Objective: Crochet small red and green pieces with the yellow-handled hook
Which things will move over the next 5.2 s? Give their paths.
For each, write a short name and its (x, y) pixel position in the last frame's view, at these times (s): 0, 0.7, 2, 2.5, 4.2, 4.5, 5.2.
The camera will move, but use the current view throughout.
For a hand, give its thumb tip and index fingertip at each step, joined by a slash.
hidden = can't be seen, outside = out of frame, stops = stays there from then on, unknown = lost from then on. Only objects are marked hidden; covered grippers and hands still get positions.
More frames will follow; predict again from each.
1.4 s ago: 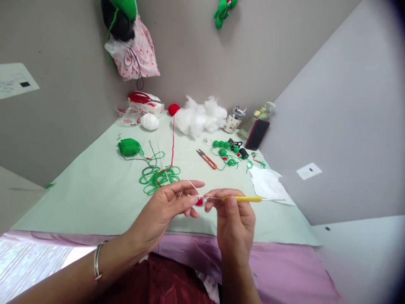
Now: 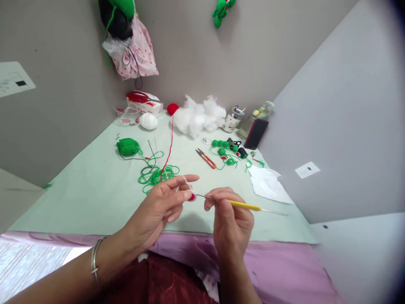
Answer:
yellow-handled crochet hook: (242, 205) (240, 209) (237, 212) (236, 200) hidden hidden (275, 209)
small red and white crochet piece: (192, 197) (201, 205) (199, 203) (198, 206) hidden (336, 248) (272, 235)
left hand: (197, 190)/(199, 178) (206, 199)/(203, 176) (204, 198)/(203, 178) (205, 204)/(207, 182) (116, 159)/(117, 158) (120, 167)/(119, 171) (110, 155)/(107, 160)
right hand: (223, 197)/(214, 197) (216, 200)/(208, 200) (212, 202)/(200, 200) (221, 196)/(210, 201) unknown

